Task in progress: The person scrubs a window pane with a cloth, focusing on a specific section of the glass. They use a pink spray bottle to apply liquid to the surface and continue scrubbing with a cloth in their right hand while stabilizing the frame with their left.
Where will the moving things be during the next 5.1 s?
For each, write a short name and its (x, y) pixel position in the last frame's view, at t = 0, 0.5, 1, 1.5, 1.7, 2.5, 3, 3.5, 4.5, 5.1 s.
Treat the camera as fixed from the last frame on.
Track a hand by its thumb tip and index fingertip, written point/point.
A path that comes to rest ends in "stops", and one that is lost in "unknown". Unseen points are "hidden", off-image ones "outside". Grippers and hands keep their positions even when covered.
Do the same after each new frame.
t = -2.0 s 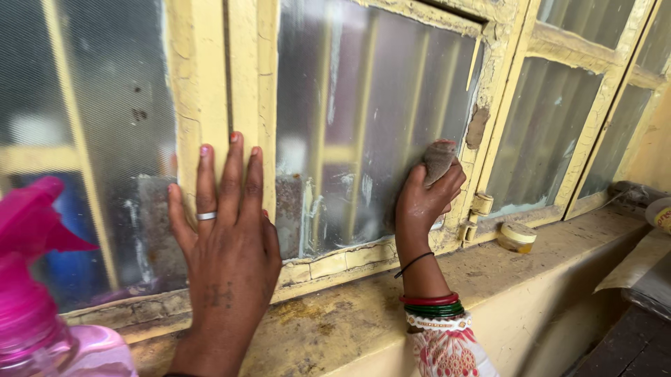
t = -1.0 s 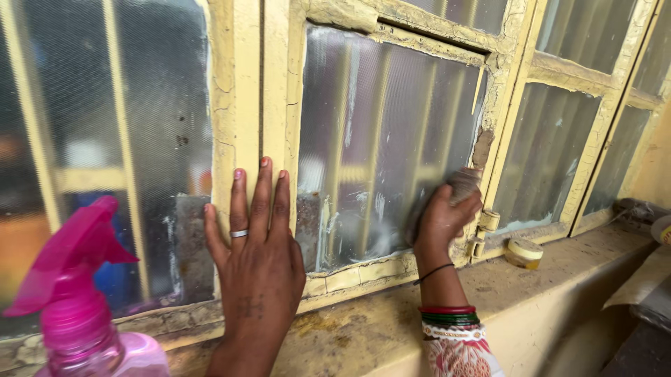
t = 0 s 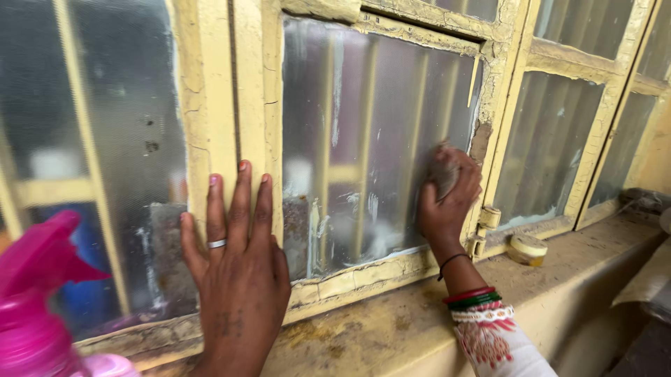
gray-brown cleaning cloth: (445, 174) (307, 212) (391, 225) (341, 240) (297, 144) (386, 271) (318, 283) (450, 88) (445, 65) (326, 84)
left hand: (269, 247)/(261, 180) (270, 252)/(266, 184) (278, 247)/(273, 182) (258, 259)/(255, 182) (252, 262)/(248, 181) (253, 262)/(246, 185) (257, 253)/(250, 181) (256, 255)/(251, 176) (319, 89)/(333, 20) (294, 97)/(296, 44)
right hand: (432, 184)/(450, 154) (306, 226)/(303, 184) (379, 238)/(379, 205) (330, 251)/(322, 222) (286, 166)/(288, 108) (388, 300)/(358, 270) (320, 300)/(293, 278) (435, 105)/(464, 76) (432, 83)/(468, 45) (312, 111)/(335, 43)

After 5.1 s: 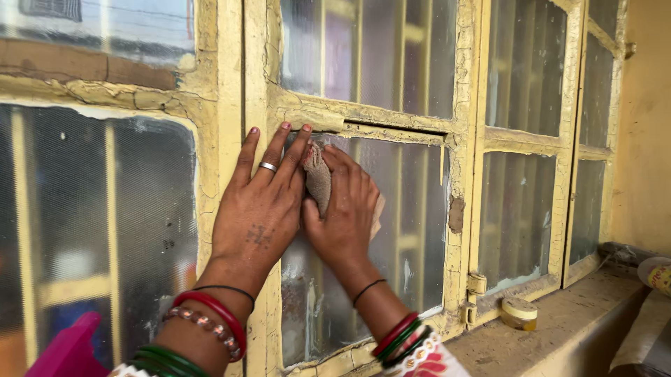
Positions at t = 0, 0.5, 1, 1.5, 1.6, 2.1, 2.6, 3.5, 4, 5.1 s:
gray-brown cleaning cloth: (320, 180) (438, 174) (418, 193) (381, 209) (419, 236) (322, 188) (428, 158) (359, 171) (430, 164) (437, 158)
left hand: (296, 193)/(296, 154) (289, 188)/(305, 141) (285, 189)/(297, 144) (279, 191)/(296, 146) (279, 190)/(296, 146) (290, 195)/(299, 147) (286, 196)/(306, 148) (288, 200)/(300, 149) (285, 196)/(298, 144) (283, 198)/(317, 146)
right hand: (310, 201)/(325, 151) (426, 186)/(447, 167) (403, 198)/(430, 187) (374, 222)/(388, 194) (407, 247)/(419, 223) (317, 205)/(340, 167) (418, 171)/(441, 144) (355, 190)/(367, 146) (418, 173)/(441, 155) (429, 171)/(448, 151)

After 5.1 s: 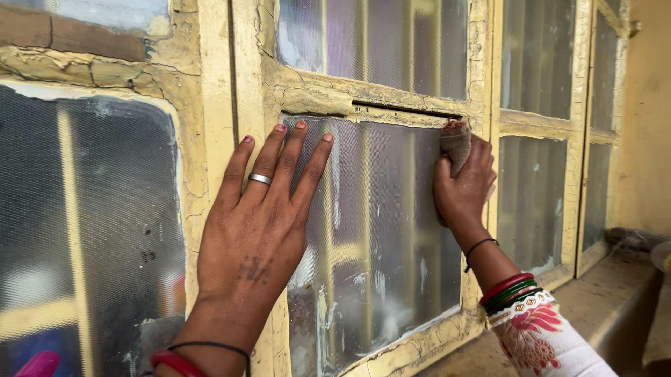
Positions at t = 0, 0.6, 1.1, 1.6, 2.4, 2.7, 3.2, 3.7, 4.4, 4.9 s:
gray-brown cleaning cloth: (455, 147) (359, 195) (420, 147) (378, 157) (314, 347) (302, 147) (325, 373) (319, 191) (330, 319) (320, 246)
left hand: (283, 199)/(324, 132) (299, 196)/(305, 124) (300, 198)/(304, 141) (303, 197)/(298, 140) (302, 197)/(294, 147) (303, 192)/(295, 137) (308, 190)/(296, 145) (285, 197)/(294, 137) (288, 198)/(297, 140) (280, 187)/(289, 118)
right hand: (446, 161)/(467, 137) (278, 179)/(295, 123) (412, 162)/(438, 125) (365, 173)/(393, 137) (328, 366)/(282, 341) (295, 167)/(293, 118) outside/(298, 358) (315, 211)/(306, 158) (335, 335)/(307, 292) (319, 263)/(303, 212)

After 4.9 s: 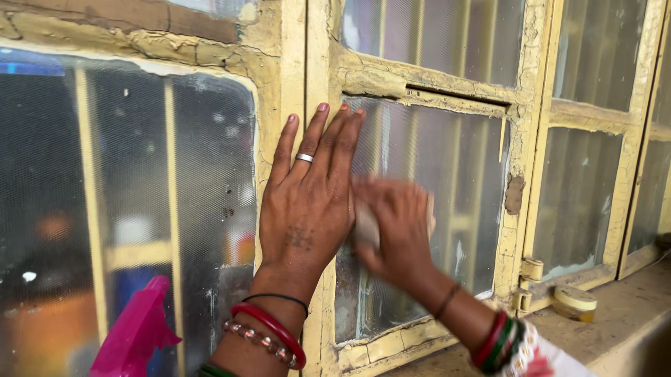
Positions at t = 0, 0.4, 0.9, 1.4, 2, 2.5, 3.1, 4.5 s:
gray-brown cleaning cloth: (368, 223) (366, 304) (358, 158) (505, 145) (364, 196) (494, 194) (360, 233) (458, 206)
left hand: (340, 168)/(353, 109) (332, 185)/(343, 123) (343, 178)/(345, 118) (336, 185)/(355, 137) (344, 190)/(355, 139) (340, 202)/(347, 169) (344, 202)/(340, 180) (331, 210)/(338, 195)
right hand: (365, 238)/(355, 192) (367, 315)/(341, 291) (348, 174)/(360, 122) (489, 160)/(516, 130) (352, 210)/(371, 165) (476, 203)/(498, 189) (355, 253)/(363, 209) (450, 227)/(467, 197)

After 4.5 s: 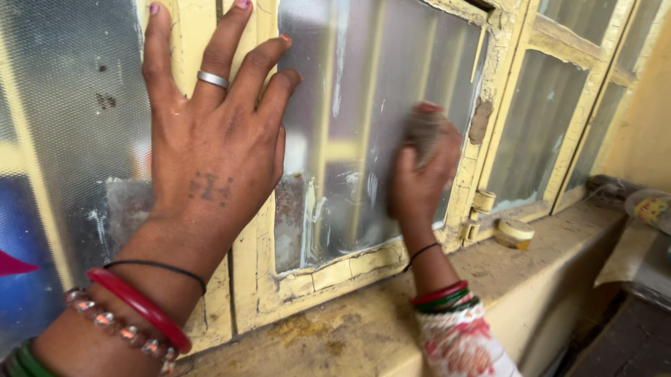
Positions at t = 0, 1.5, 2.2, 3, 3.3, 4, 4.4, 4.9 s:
gray-brown cleaning cloth: (424, 132) (320, 56) (428, 105) (460, 117) (348, 136) (447, 126) (310, 171) (459, 129)
left hand: (261, 113)/(273, 92) (263, 120)/(277, 29) (265, 131)/(286, 56) (271, 136)/(288, 60) (271, 133)/(286, 66) (268, 131)/(286, 69) (267, 136)/(287, 73) (264, 132)/(291, 76)
right hand: (411, 156)/(435, 123) (314, 81)/(336, 17) (415, 122)/(450, 90) (444, 123)/(472, 104) (341, 154)/(352, 99) (429, 141)/(458, 119) (308, 193)/(308, 141) (442, 142)/(473, 121)

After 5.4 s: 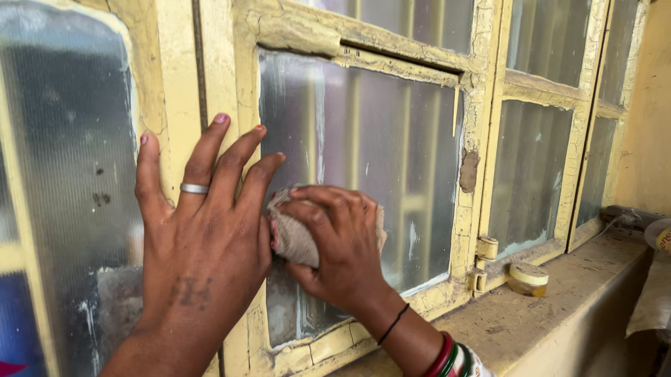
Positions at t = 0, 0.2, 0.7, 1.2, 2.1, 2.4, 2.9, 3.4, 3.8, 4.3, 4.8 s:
gray-brown cleaning cloth: (297, 232) (359, 163) (416, 123) (301, 154) (287, 176) (306, 161) (439, 116) (272, 149) (416, 117) (333, 126) (348, 144)
left hand: (256, 215)/(269, 160) (253, 216)/(272, 160) (242, 217)/(258, 152) (250, 215)/(260, 140) (247, 222)/(242, 132) (250, 215)/(250, 130) (245, 224)/(252, 132) (246, 219)/(230, 120) (251, 220)/(238, 118) (245, 222)/(224, 118) (249, 216)/(230, 126)
right hand: (291, 252)/(286, 205) (351, 183)/(362, 139) (401, 138)/(433, 116) (300, 182)/(303, 116) (288, 205)/(294, 141) (305, 188)/(306, 123) (423, 133)/(453, 106) (269, 179)/(264, 101) (406, 135)/(431, 91) (323, 149)/(356, 98) (338, 163)/(363, 108)

